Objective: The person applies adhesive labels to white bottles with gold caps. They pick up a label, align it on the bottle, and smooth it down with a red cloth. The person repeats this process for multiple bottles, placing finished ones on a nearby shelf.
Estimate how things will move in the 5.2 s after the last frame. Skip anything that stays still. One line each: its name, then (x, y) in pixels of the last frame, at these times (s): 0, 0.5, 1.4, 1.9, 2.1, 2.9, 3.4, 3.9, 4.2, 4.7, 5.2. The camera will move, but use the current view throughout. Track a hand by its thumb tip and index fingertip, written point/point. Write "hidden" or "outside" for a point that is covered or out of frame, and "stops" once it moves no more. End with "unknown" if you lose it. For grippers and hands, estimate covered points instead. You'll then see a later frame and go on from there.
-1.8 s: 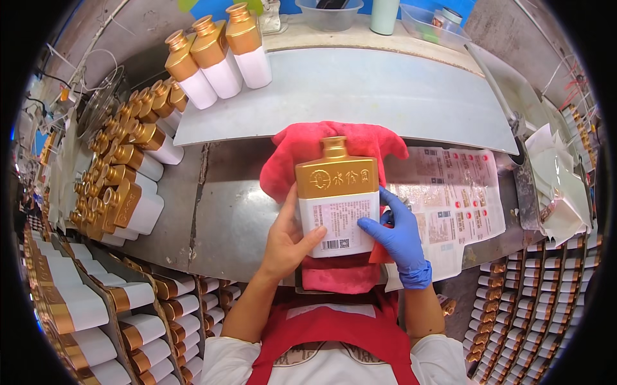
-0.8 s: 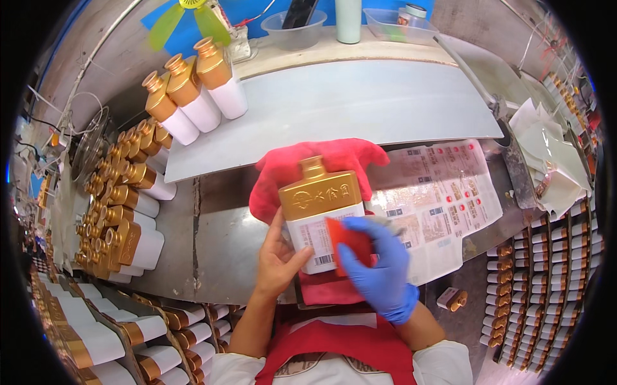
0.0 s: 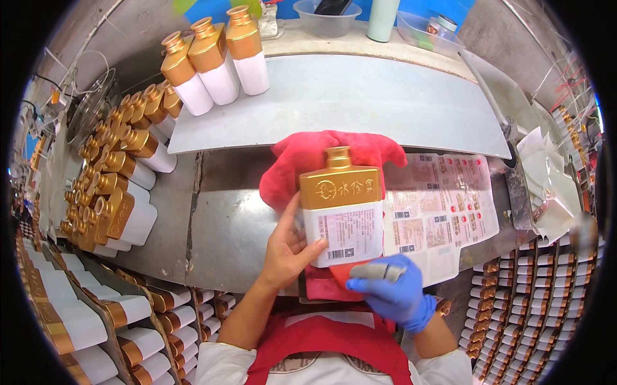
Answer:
white bottle with gold top: (342, 211) (345, 208) (347, 212) (340, 212) (338, 212) (340, 209) (328, 207) (327, 205) (316, 206) stops
red plastic scraper card: (347, 273) (345, 215) (326, 279) (367, 249) (363, 237) (419, 258) (379, 233) (475, 272) (483, 209) (476, 196) (487, 203)
left hand: (324, 242)/(300, 191) (318, 240)/(307, 195) (307, 261)/(299, 217) (336, 262)/(293, 207) (335, 259)/(290, 207) (343, 265)/(345, 230) (312, 252)/(307, 212) (312, 247)/(302, 209) (306, 248)/(292, 212) (305, 257)/(296, 214) (306, 251)/(298, 217)
right hand: (362, 276)/(354, 277) (350, 250)/(341, 244) (345, 287)/(329, 281) (381, 254)/(378, 247) (366, 258)/(366, 248) (414, 235)/(408, 231) (372, 257)/(375, 224) (481, 241)/(483, 231) (482, 187)/(488, 187) (472, 181)/(483, 182) (493, 185)/(493, 185)

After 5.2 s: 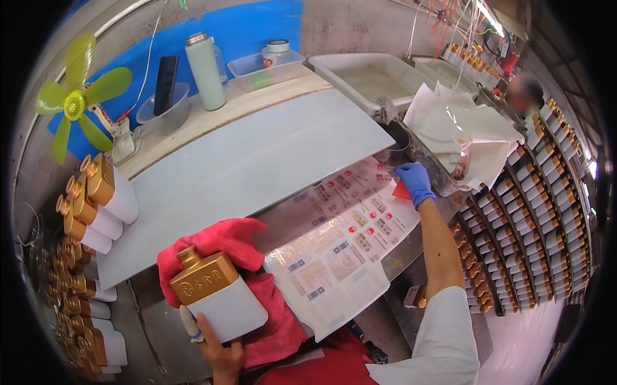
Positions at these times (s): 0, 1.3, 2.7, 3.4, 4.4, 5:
red plastic scraper card: (401, 191) (275, 321) (291, 319) (288, 324) (283, 326) (280, 326)
clear label with red emblem: (385, 173) (227, 314) stops
left hand: (229, 331)/(199, 312) (220, 309)/(184, 285) (209, 312)/(183, 283) (228, 332)/(195, 297) (217, 314)/(188, 287) (214, 308)/(185, 283)
right hand: (397, 171)/(399, 170) (251, 291)/(251, 282) (261, 294)/(258, 271) (260, 303)/(261, 274) (251, 301)/(259, 271) (248, 300)/(257, 271)

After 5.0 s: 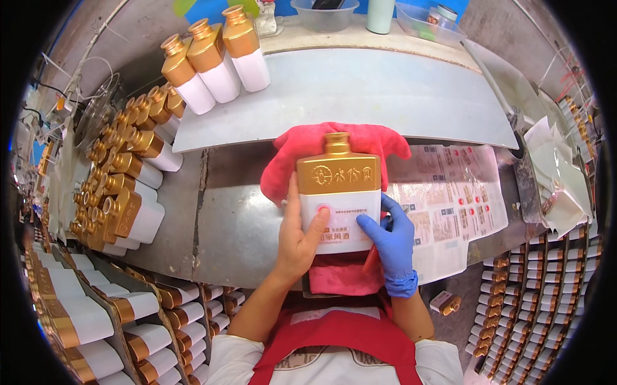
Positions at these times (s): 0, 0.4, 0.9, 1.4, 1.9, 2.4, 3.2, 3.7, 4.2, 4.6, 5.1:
red plastic scraper card: (373, 260) (372, 259) (378, 265) (375, 265) (381, 262) (397, 255) (374, 265) (371, 264) (413, 233) (359, 225) (360, 223)
left hand: (325, 211)/(297, 174) (324, 211)/(297, 172) (321, 224)/(297, 177) (319, 225)/(297, 178) (323, 235)/(299, 183) (320, 234)/(299, 185) (324, 234)/(300, 187) (328, 233)/(297, 190) (327, 252)/(296, 186) (336, 255)/(296, 189) (335, 252)/(295, 192)
right hand: (359, 219)/(375, 195) (364, 216)/(374, 194) (365, 230)/(378, 200) (360, 228)/(375, 198) (369, 222)/(376, 198) (392, 213)/(385, 200) (360, 228)/(379, 200) (361, 228)/(378, 200) (418, 241)/(424, 210) (365, 239)/(373, 205) (366, 235)/(374, 201)

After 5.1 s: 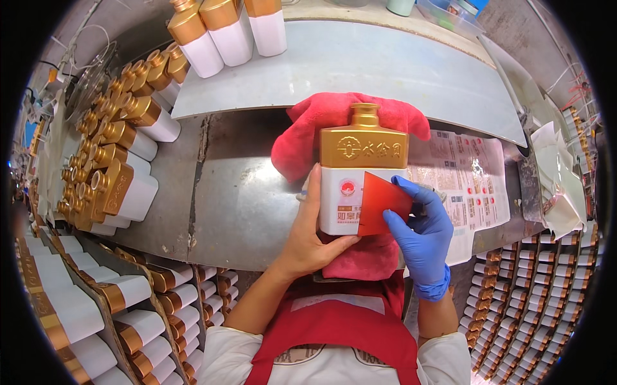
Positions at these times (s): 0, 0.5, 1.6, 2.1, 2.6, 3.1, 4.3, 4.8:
red plastic scraper card: (382, 203) (385, 201) (425, 199) (424, 202) (412, 208) (402, 208) (388, 202) (387, 202)
left hand: (348, 233)/(312, 165) (352, 235)/(314, 168) (343, 241)/(300, 192) (340, 250)/(301, 194) (324, 244)/(268, 184) (323, 236)/(288, 190) (354, 235)/(318, 188) unknown
right hand: (387, 217)/(398, 181) (390, 214)/(402, 179) (427, 211)/(445, 183) (427, 212)/(443, 186) (416, 220)/(434, 188) (410, 214)/(422, 185) (396, 220)/(411, 184) (395, 219)/(406, 183)

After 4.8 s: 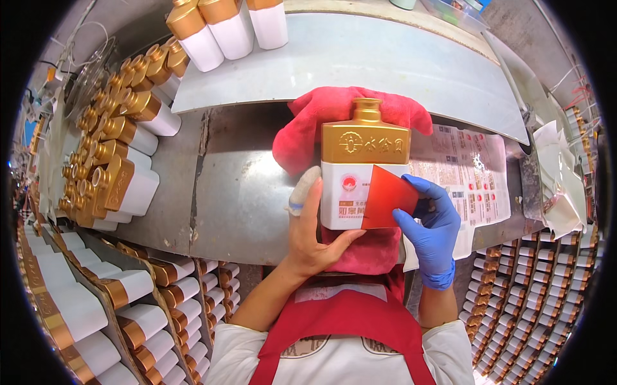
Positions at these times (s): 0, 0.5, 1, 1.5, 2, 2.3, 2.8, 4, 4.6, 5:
red plastic scraper card: (388, 197) (387, 197) (386, 198) (383, 197) (384, 197) (383, 196) (434, 212) (391, 235) (399, 231) (395, 231)
right hand: (396, 214)/(408, 178) (394, 212)/(405, 178) (393, 214)/(403, 180) (392, 211)/(401, 179) (392, 210)/(401, 178) (391, 209)/(401, 177) (448, 204)/(438, 195) (376, 196)/(391, 168) (389, 189)/(395, 165) (384, 186)/(396, 154)

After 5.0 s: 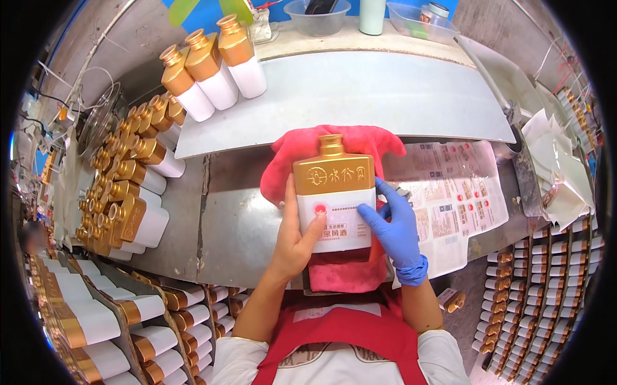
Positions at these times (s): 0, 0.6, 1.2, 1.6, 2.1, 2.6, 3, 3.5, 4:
red plastic scraper card: (377, 250) (410, 241) (376, 257) (376, 256) (379, 260) (415, 233) (399, 228) (360, 222) (359, 222)
left hand: (323, 216)/(294, 176) (293, 220)/(296, 191) (324, 220)/(301, 181) (322, 219)/(300, 180) (322, 220)/(301, 181) (323, 219)/(303, 179) (327, 243)/(296, 185) (333, 249)/(292, 192) (338, 251)/(291, 195)
right hand: (361, 210)/(372, 179) (404, 200)/(393, 191) (357, 221)/(376, 187) (356, 221)/(375, 187) (361, 224)/(376, 191) (418, 200)/(405, 189) (398, 239)/(412, 203) (361, 233)/(373, 201) (360, 231)/(371, 201)

